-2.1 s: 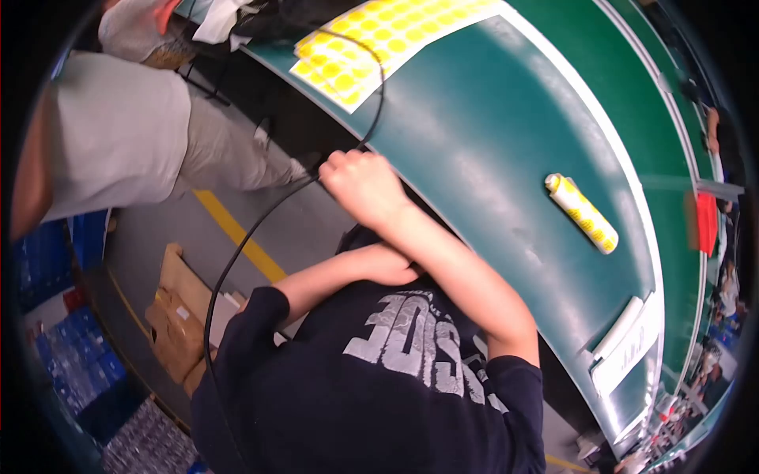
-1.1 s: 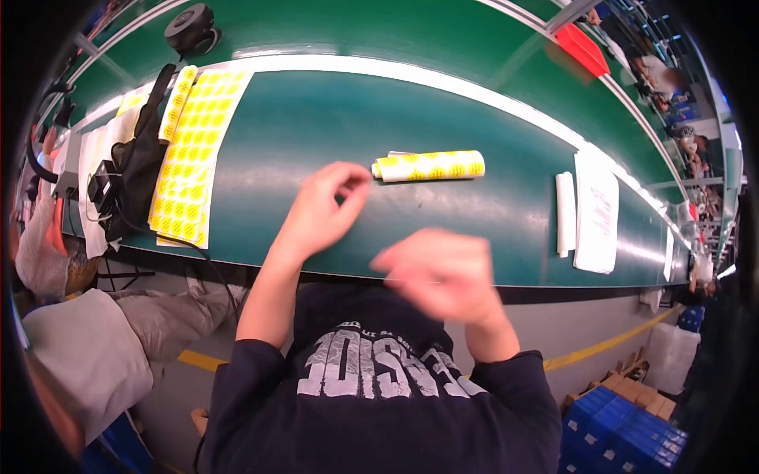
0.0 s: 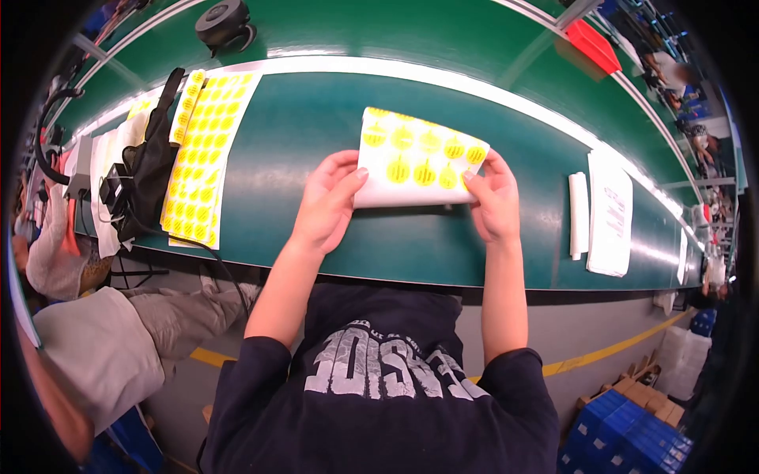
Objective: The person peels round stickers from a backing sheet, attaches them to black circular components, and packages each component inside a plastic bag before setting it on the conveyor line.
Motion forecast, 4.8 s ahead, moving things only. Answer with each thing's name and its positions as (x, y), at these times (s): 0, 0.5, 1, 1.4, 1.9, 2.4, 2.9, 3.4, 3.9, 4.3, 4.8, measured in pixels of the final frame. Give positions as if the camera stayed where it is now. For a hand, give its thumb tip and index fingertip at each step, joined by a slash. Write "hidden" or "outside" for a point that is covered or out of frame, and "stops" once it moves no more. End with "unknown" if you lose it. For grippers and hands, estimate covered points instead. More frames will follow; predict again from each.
rolled sheet of yellow stickers: (421, 159) (403, 180) (377, 179) (386, 181) (395, 180) (400, 163) stops
round yellow sticker: hidden hidden hidden (406, 184) (420, 183) (432, 167) (382, 176) (374, 34) outside outside outside
left hand: (362, 172)/(367, 157) (376, 183)/(382, 167) (388, 188)/(393, 175) (397, 185)/(400, 175) (391, 179)/(395, 171) (357, 178)/(350, 166) (375, 180)/(385, 168) (330, 170)/(320, 142) (331, 171)/(327, 152) stops
right hand: (466, 174)/(469, 149) (477, 166)/(495, 141) (391, 204)/(392, 180) (412, 191)/(403, 180) (423, 182)/(411, 179) (440, 166)/(441, 162) (402, 163)/(399, 149) (384, 30)/(387, 38) outside outside (374, 11)/outside

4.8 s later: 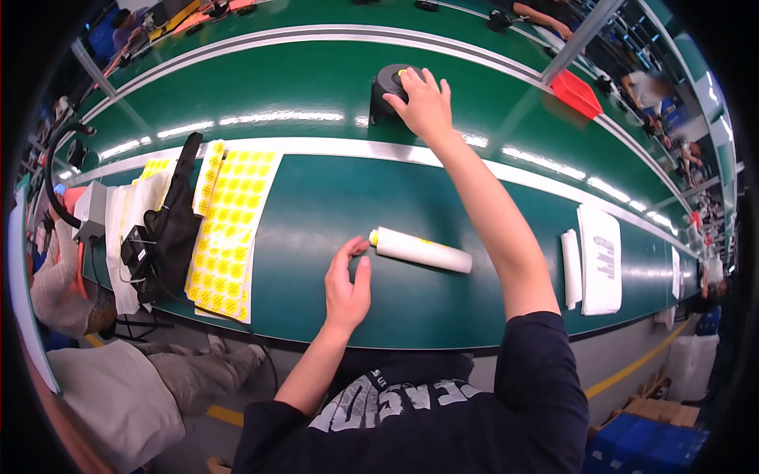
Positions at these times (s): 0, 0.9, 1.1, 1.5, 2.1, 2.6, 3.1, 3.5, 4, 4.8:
black circular component: (394, 92) (394, 92) (394, 92) (394, 92) (394, 92) (394, 92) (394, 92) (394, 92) (514, 139) (509, 152)
translucent printed plastic bag: hidden (611, 272) (605, 266) (612, 269) (626, 271) (579, 264) (503, 140) (502, 117) (530, 139) (521, 144)
round yellow sticker: (403, 73) (519, 116) (519, 116) (519, 116) (519, 116) (519, 116) (519, 116) hidden hidden (548, 145)
left hand: (365, 261)/(359, 241) (598, 292)/(598, 289) (589, 297)/(589, 291) (610, 276)/(605, 270) (639, 269)/(635, 266) (610, 247)/(620, 225) (489, 93)/(491, 98) (471, 111)/(465, 112) (490, 121)/(505, 119) (484, 126)/(504, 130)
right hand: (389, 96)/(404, 75) (511, 345)/(513, 337) (512, 343)/(514, 336) (580, 329)/(581, 324) (627, 288)/(625, 274) (614, 246)/(589, 208) (544, 118)/(535, 116) (520, 123)/(519, 127) (546, 122)/(535, 115) (533, 138)/(522, 122)

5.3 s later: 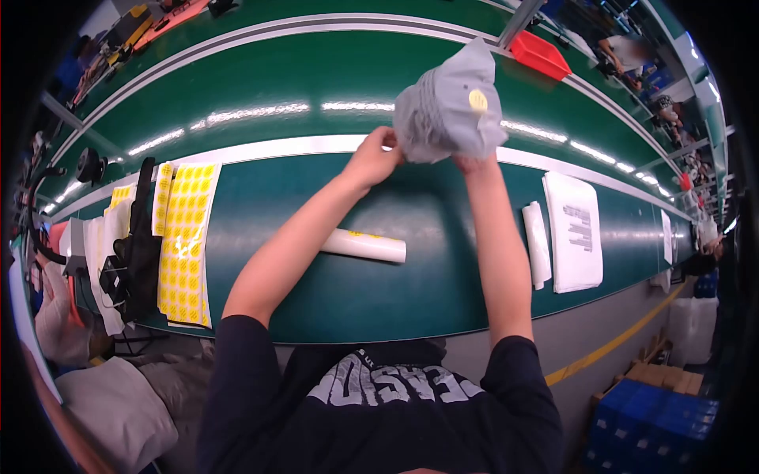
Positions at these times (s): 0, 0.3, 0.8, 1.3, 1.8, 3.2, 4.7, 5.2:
rolled sheet of yellow stickers: (361, 245) (361, 245) (361, 245) (361, 245) (355, 239) (373, 230) (384, 225) (366, 256)
black circular component: (448, 116) (453, 93) (464, 91) (574, 127) stops
translucent printed plastic bag: (451, 109) (454, 91) (466, 90) (575, 127) stops
round yellow sticker: (478, 101) (459, 73) hidden hidden hidden hidden hidden hidden
left hand: (406, 150)/(402, 139) (339, 183)/(338, 168) (300, 232)/(296, 220) (311, 237)/(299, 221) (325, 244)/(314, 224) (341, 254)/(337, 223) (326, 234)/(320, 221) (346, 267)/(351, 251)
right hand: (469, 101)/(459, 85) (471, 102)/(471, 99) (491, 106)/(490, 107) (450, 164)/(447, 161) (399, 237)/(399, 220) (415, 224)/(419, 203) (418, 221)/(433, 192) (403, 236)/(411, 210)

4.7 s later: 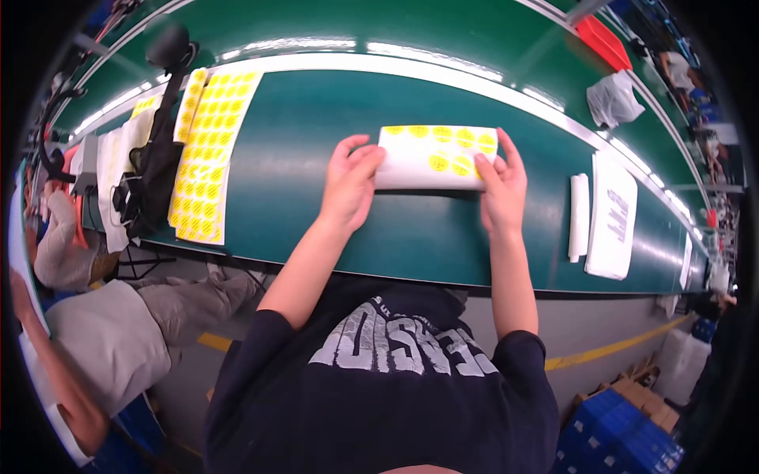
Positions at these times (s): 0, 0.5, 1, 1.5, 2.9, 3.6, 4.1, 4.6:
rolled sheet of yellow stickers: (436, 158) (412, 185) (395, 183) (407, 187) (426, 175) stops
round yellow sticker: hidden hidden (419, 183) (434, 177) (379, 151) outside (275, 2) outside
left hand: (379, 150)/(373, 137) (396, 188)/(402, 174) (409, 194)/(415, 177) (382, 186)/(370, 177) (365, 158)/(370, 135) (323, 165)/(321, 147) (329, 167)/(326, 148) (332, 169)/(331, 153)
right hand: (479, 157)/(495, 134) (464, 167)/(477, 142) (428, 188)/(422, 183) (443, 172)/(437, 172) (385, 135)/(385, 133) outside outside (276, 26)/(285, 1)

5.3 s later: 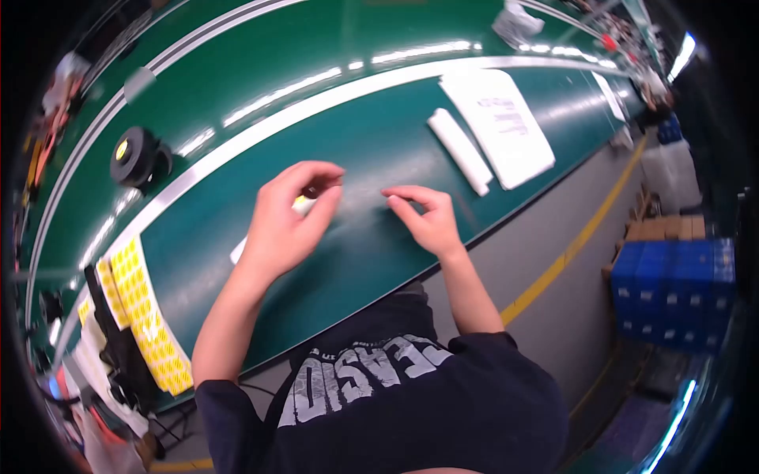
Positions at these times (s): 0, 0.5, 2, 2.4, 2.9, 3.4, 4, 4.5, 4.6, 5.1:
black circular component: (140, 159) (140, 159) (140, 159) (140, 159) (140, 159) (140, 159) (279, 81) (278, 86) (277, 89) (259, 109)
translucent printed plastic bag: (500, 124) (507, 127) (510, 147) (420, 264) (224, 134) (242, 105) (258, 62) (265, 77) (260, 87) (235, 111)
round yellow sticker: (121, 149) (121, 149) (121, 149) (121, 149) hidden hidden hidden hidden hidden (291, 72)
left hand: (336, 192)/(339, 176) (502, 165)/(501, 160) (559, 132)/(585, 109) (367, 113)/(385, 112) (163, 109)/(175, 104) (204, 98)/(208, 94) (234, 98)/(230, 104) (231, 86)/(251, 69) (228, 88)/(253, 70) (236, 91)/(252, 73)
right hand: (393, 201)/(389, 193) (399, 226)/(401, 207) (554, 146)/(553, 137) (506, 128)/(473, 107) (259, 44)/(250, 52) (252, 59)/(258, 63) (283, 67)/(285, 67) (269, 65)/(258, 58) (259, 75)/(249, 68) (251, 78)/(244, 59)

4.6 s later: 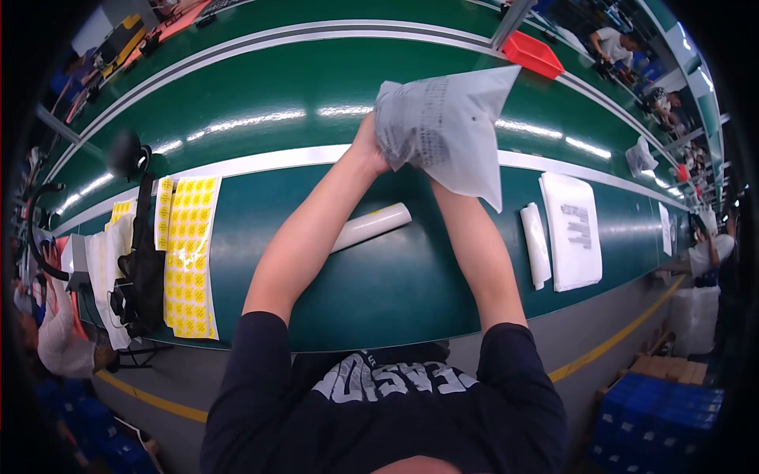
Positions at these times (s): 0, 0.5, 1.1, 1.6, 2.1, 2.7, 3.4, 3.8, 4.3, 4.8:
rolled sheet of yellow stickers: (370, 226) (370, 226) (370, 226) (364, 230) (385, 213) (390, 218) (369, 234) (360, 248) (375, 247) (367, 238)
black circular component: (429, 123) (426, 147) (429, 100) (427, 99) (498, 136) stops
translucent printed plastic bag: (446, 126) (429, 138) (430, 97) (428, 97) (499, 135) stops
round yellow sticker: hidden (466, 124) (444, 73) (439, 69) hidden hidden hidden hidden hidden hidden
round yellow sticker: hidden hidden hidden hidden hidden (416, 210) (399, 221) (400, 234) (419, 220) (410, 232)
left hand: (394, 99)/(421, 96) (406, 109)/(423, 99) (355, 153)/(353, 148) (352, 250)/(346, 230) (351, 230)/(352, 216) (346, 222)/(333, 204) (355, 233)/(370, 218) (360, 243)/(375, 225) (365, 244)/(370, 226) (324, 239)/(315, 237)
right hand: (432, 107)/(422, 93) (437, 110)/(433, 88) (445, 108)/(442, 104) (453, 106)/(453, 101) (435, 177)/(424, 194) (440, 202)/(440, 182) (415, 221)/(421, 202) (392, 243)/(392, 226) (422, 215)/(410, 220) (414, 226)/(408, 227)

